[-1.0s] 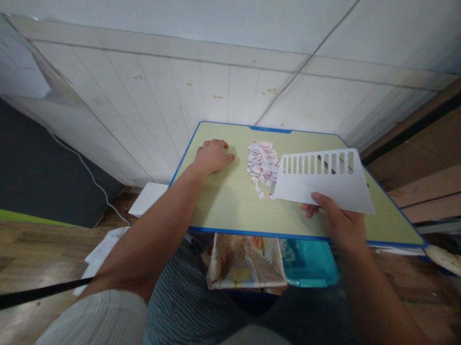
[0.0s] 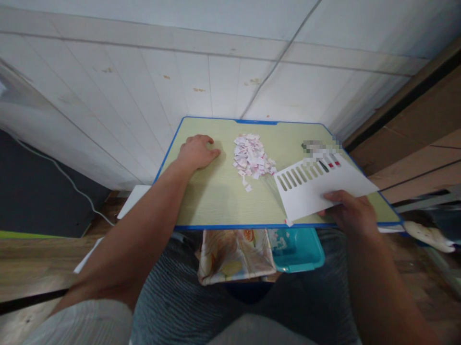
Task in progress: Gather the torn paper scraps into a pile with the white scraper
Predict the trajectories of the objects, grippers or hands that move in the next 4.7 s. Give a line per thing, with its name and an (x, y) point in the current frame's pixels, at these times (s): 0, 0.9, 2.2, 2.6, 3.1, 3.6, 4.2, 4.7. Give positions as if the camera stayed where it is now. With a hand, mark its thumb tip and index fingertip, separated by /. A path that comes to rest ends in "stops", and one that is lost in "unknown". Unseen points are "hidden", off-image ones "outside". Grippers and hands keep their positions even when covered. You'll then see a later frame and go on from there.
white slotted plastic scraper: (321, 186) (309, 166) (316, 185) (317, 187) (314, 167) (290, 162) (293, 165) (299, 164)
right hand: (322, 193)/(329, 187) (299, 179)/(303, 189) (314, 192)/(319, 194) (317, 195)/(322, 180) (303, 179)/(305, 188) (279, 175)/(284, 185) (281, 176)/(283, 190) (286, 174)/(287, 187)

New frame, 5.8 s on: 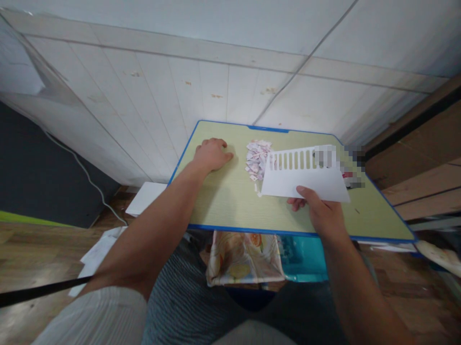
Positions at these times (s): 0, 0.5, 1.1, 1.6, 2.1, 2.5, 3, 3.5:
white slotted plastic scraper: (304, 174) (318, 183) (326, 185) (329, 186) (325, 187) (325, 186) (329, 187) (334, 192)
right hand: (294, 186)/(295, 198) (307, 193)/(311, 208) (316, 194)/(321, 206) (317, 195)/(321, 211) (316, 194)/(319, 213) (316, 192)/(319, 212) (319, 196)/(325, 215) (326, 199)/(330, 221)

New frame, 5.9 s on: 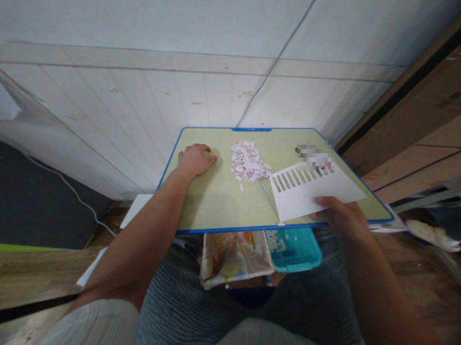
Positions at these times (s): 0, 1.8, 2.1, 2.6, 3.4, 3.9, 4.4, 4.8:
white slotted plastic scraper: (313, 191) hidden hidden hidden (315, 193) (327, 169) (313, 165) (284, 168)

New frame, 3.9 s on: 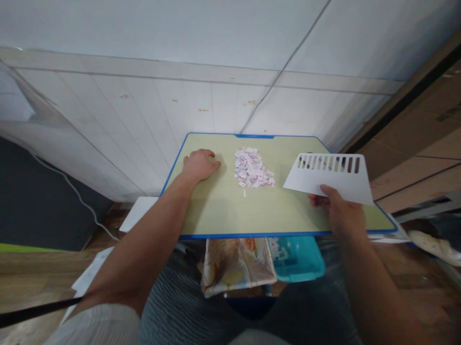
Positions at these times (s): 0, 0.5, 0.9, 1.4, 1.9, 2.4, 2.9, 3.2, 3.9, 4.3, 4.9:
white slotted plastic scraper: (331, 177) (316, 173) (287, 175) (295, 183) (317, 196) (316, 199) (309, 182) (305, 172) (278, 161) (272, 163) (277, 166)
pile of torn paper scraps: (251, 169) (251, 169) (245, 167) (249, 167) (249, 167) (249, 167) (249, 167) (249, 167) (242, 169) stops
left hand: (218, 162)/(214, 157) (219, 162)/(214, 157) (218, 162)/(214, 157) (219, 163)/(215, 157) (215, 167)/(212, 162) (209, 174)/(205, 169) (207, 179)/(205, 173) (211, 189)/(208, 181) (212, 192)/(210, 182) stops
right hand: (317, 185)/(321, 185) (303, 183)/(306, 188) (278, 185)/(278, 197) (286, 192)/(291, 210) (312, 202)/(316, 208) (313, 205)/(318, 213) unknown

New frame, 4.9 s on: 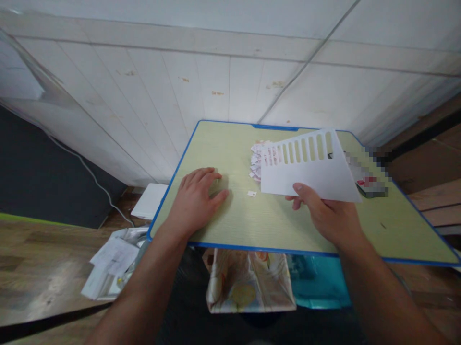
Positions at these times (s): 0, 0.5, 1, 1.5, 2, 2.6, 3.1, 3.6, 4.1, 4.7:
white slotted plastic scraper: (308, 168) (311, 171) (309, 169) (310, 173) (317, 174) (358, 203) (362, 209) (362, 216) (332, 182) (334, 187)
pile of torn paper scraps: (257, 162) (257, 161) (257, 162) (258, 162) (260, 161) (271, 165) stops
right hand: (295, 183)/(300, 208) (296, 183)/(299, 205) (294, 183)/(299, 208) (293, 186)/(297, 211) (305, 191)/(307, 215) (342, 214)/(351, 235) (351, 219)/(359, 223) (355, 222)/(362, 223) (311, 193)/(310, 203) (315, 198)/(318, 208)

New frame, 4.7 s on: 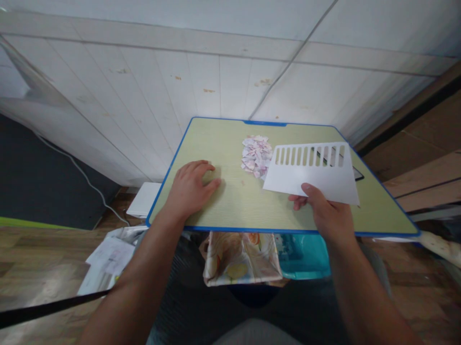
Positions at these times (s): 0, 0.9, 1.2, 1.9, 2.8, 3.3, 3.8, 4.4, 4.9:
white slotted plastic scraper: (313, 172) (302, 186) (303, 183) (296, 192) (283, 162) (285, 168) (298, 185) (298, 185) (298, 191)
right hand: (297, 183)/(300, 192) (294, 196)/(296, 216) (294, 194)/(296, 215) (291, 203)/(293, 216) (271, 172)/(269, 188) (273, 178)/(272, 195) (291, 196)/(294, 217) (287, 196)/(294, 218) (291, 202)/(296, 221)

